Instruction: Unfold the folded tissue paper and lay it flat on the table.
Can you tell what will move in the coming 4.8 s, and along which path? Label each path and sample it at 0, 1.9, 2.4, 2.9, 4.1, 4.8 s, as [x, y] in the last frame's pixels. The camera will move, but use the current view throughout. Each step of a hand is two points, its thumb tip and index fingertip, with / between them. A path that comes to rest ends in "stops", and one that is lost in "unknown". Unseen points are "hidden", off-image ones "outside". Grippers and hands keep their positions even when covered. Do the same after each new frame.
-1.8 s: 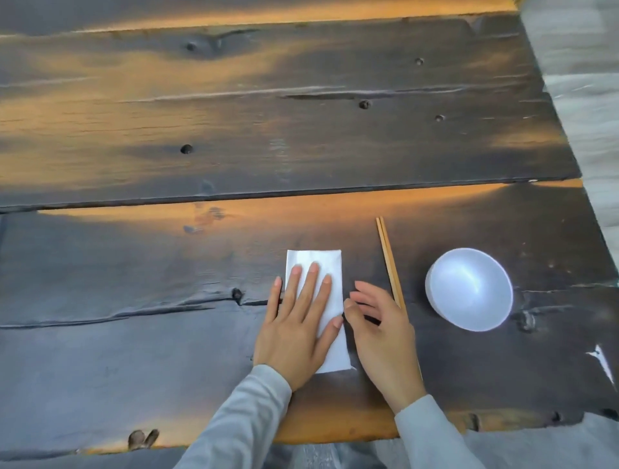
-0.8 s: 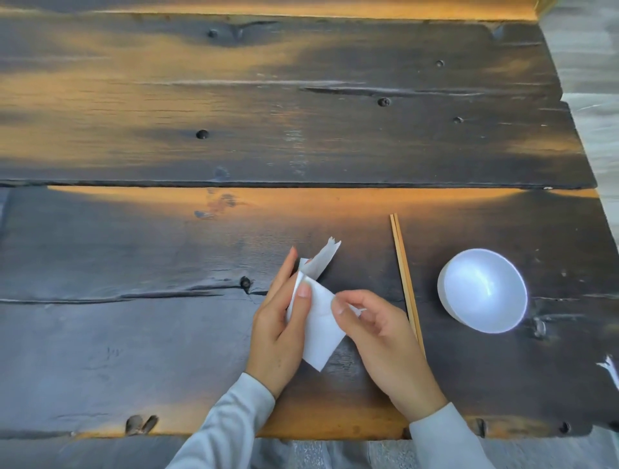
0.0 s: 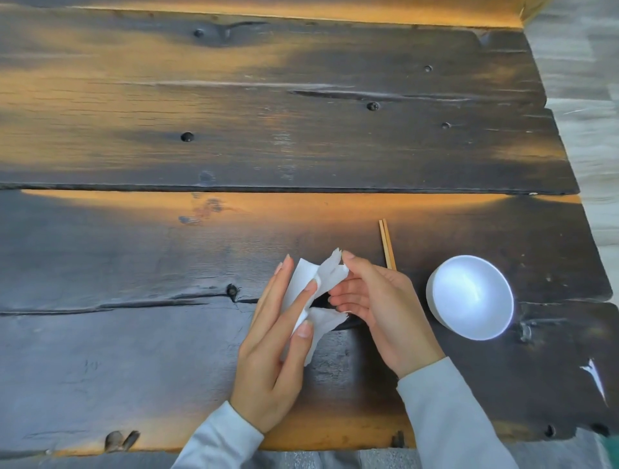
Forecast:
white tissue paper: [319, 295] [308, 302] [303, 315] [303, 310] [301, 301] [299, 301]
left hand: [303, 315]/[309, 278] [256, 259]/[254, 261] unknown
right hand: [342, 253]/[328, 273] [342, 279]/[344, 288] [341, 301]/[354, 272] [320, 320]/[328, 272] [323, 360]/[334, 250] [323, 357]/[336, 247]

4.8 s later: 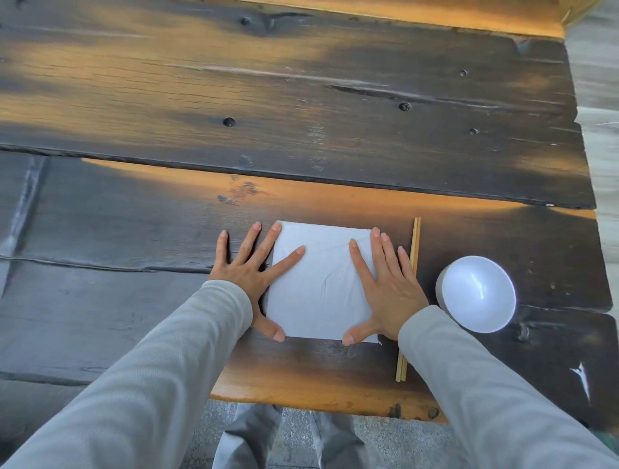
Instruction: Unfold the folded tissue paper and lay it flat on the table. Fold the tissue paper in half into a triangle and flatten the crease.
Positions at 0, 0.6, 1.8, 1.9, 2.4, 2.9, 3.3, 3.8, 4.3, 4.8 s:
white tissue paper: [320, 281] [323, 282] [317, 257] [318, 259] [317, 261] [313, 270] [310, 274] [306, 269] stops
left hand: [287, 337]/[297, 243] [299, 344]/[300, 255] [299, 295]/[295, 260] [298, 300]/[294, 263] [295, 307]/[295, 266] [302, 316]/[299, 295] [296, 286]/[293, 284] [288, 260]/[284, 263] [280, 255]/[272, 259] [273, 265]/[266, 259]
right hand: [336, 333]/[358, 237] [333, 331]/[347, 263] [324, 329]/[329, 306] [328, 337]/[328, 314] [324, 325]/[327, 325] [319, 301]/[318, 302] [325, 286]/[326, 284] [333, 260]/[331, 271] [335, 252]/[335, 264] [335, 251]/[337, 262]

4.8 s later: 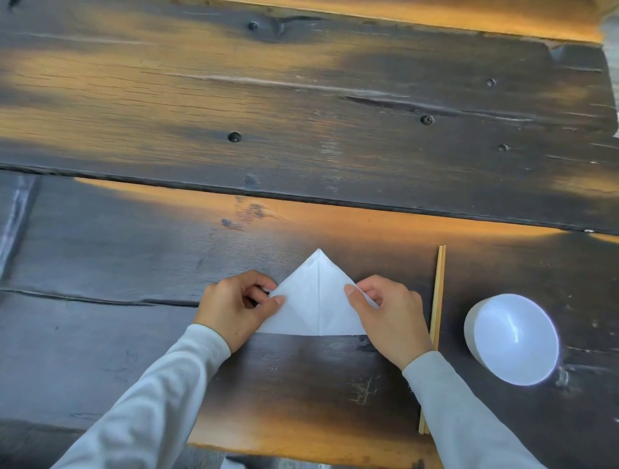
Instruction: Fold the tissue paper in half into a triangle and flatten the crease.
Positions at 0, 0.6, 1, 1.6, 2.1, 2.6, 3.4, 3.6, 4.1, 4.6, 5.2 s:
left hand: [282, 299]/[274, 293] [275, 299]/[271, 296] [273, 298]/[268, 295] [271, 294]/[264, 292] [314, 369]/[307, 318] [306, 376]/[300, 324] [294, 373]/[272, 321] [293, 373]/[266, 320] [283, 384]/[270, 324] [296, 375]/[267, 319] [293, 373]/[267, 318]
right hand: [351, 284]/[353, 296] [350, 282]/[352, 296] [352, 282]/[357, 293] [369, 288]/[376, 295] [294, 352]/[307, 303] [279, 373]/[304, 316] [320, 374]/[352, 322] [335, 369]/[374, 322] [245, 376]/[275, 314] [322, 365]/[356, 312] [335, 360]/[374, 312]

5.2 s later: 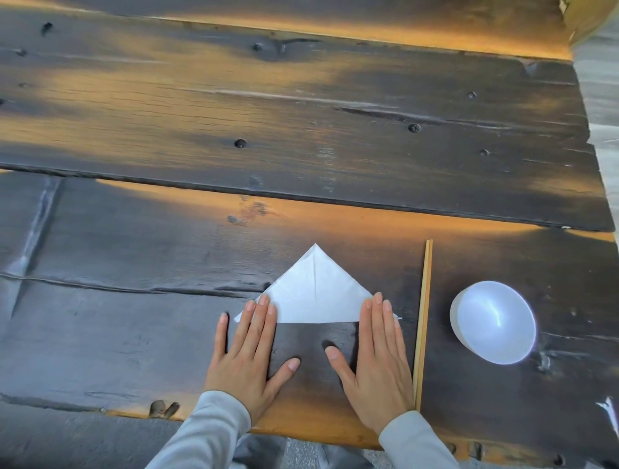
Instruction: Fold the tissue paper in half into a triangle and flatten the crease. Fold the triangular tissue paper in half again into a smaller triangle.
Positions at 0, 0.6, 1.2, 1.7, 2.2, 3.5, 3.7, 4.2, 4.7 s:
white tissue paper: [315, 291] [315, 290] [326, 288] [332, 291] [322, 298] [304, 286] stops
left hand: [292, 356]/[268, 307] [289, 353]/[267, 308] [321, 307]/[313, 272] [318, 299]/[328, 258] [289, 310]/[324, 274] [291, 300]/[275, 316] [288, 294]/[277, 309] [279, 248]/[276, 264] [281, 236]/[279, 261]
right hand: [331, 344]/[367, 300] [326, 344]/[368, 300] [342, 303]/[368, 275] [345, 314]/[371, 299] [332, 342]/[340, 311] [336, 311]/[336, 279] [342, 303]/[340, 275] [343, 297]/[344, 276] [343, 296]/[343, 276]

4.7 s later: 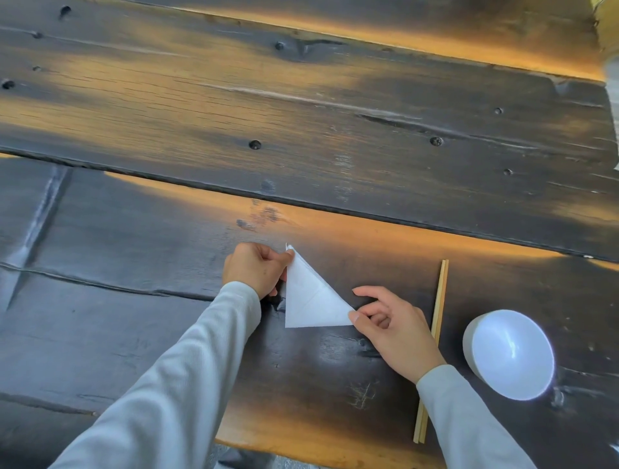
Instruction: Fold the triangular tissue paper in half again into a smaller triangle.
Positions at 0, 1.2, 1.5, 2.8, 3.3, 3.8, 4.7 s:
left hand: [291, 246]/[287, 271] [295, 240]/[286, 261] [291, 238]/[283, 261] [295, 245]/[265, 264] [298, 246]/[266, 266] [286, 235]/[261, 256] [298, 335]/[299, 247]
right hand: [352, 313]/[354, 292] [351, 313]/[355, 292] [351, 312]/[355, 293] [374, 311]/[379, 300] [303, 355]/[340, 302] [309, 358]/[344, 309] [309, 357]/[345, 308]

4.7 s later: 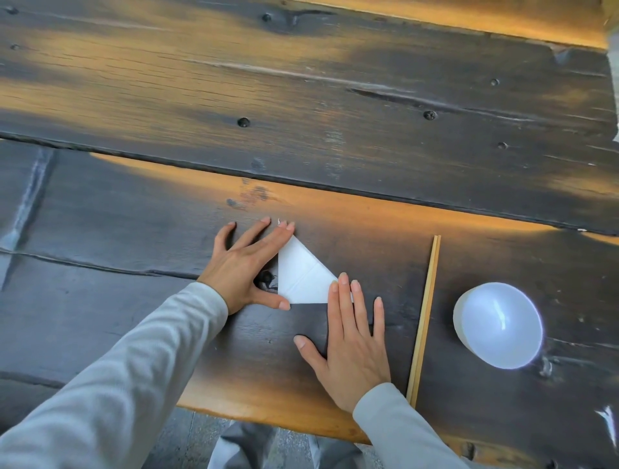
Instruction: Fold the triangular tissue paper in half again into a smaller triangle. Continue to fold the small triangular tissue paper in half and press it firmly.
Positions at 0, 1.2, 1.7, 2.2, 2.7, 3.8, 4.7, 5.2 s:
white tissue paper: [303, 277] [304, 271] [302, 278] [304, 273] [303, 278] [307, 274] [322, 280] [322, 272]
left hand: [290, 311]/[289, 225] [292, 304]/[284, 227] [292, 305]/[284, 226] [290, 304]/[282, 226] [292, 305]/[284, 226] [295, 320]/[287, 264] [302, 304]/[310, 294] [299, 292]/[306, 272]
right hand: [301, 332]/[337, 285] [269, 339]/[298, 285] [314, 336]/[345, 289] [254, 335]/[282, 283] [324, 336]/[350, 292] [308, 296]/[336, 285] [327, 300]/[334, 296] [321, 295]/[325, 265]

